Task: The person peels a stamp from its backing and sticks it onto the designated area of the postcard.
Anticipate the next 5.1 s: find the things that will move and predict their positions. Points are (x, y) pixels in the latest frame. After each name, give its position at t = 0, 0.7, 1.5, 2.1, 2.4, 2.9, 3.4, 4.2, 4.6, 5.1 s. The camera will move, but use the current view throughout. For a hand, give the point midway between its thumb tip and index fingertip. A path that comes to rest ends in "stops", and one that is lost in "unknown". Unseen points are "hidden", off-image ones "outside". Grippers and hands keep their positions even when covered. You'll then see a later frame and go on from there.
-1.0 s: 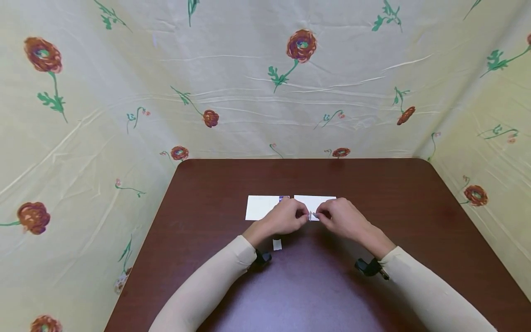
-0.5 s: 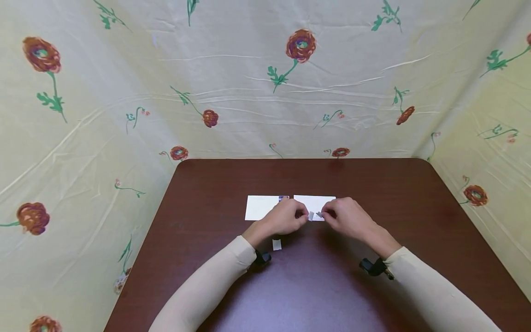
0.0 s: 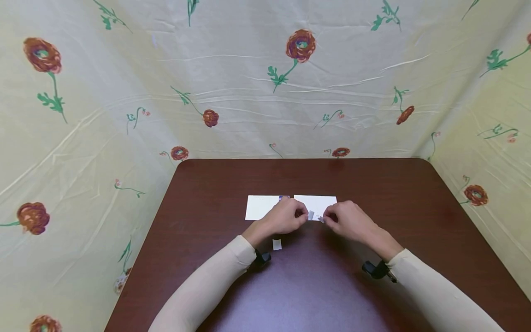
small white stamp backing paper: (321, 219) (318, 235) (321, 243) stops
right hand: (316, 220) (314, 234) (316, 238) (315, 233) (313, 228) (308, 222) (305, 221) (306, 222) (306, 222) (310, 218)

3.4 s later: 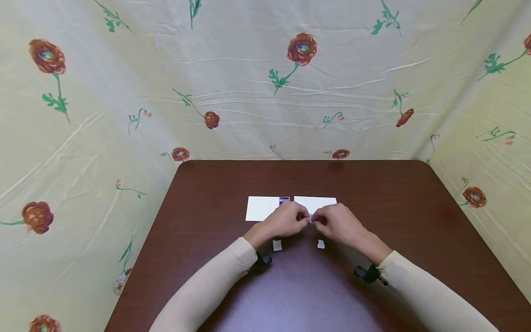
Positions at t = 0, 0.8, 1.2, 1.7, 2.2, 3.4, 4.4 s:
green postage stamp: (311, 219) (312, 220) (312, 221) (313, 217) (315, 212) (329, 195) (331, 200)
left hand: (301, 221) (300, 221) (301, 221) (302, 218) (303, 212) (318, 195) (319, 200)
right hand: (305, 222) (306, 223) (307, 223) (310, 219) (313, 212) (324, 195) (327, 201)

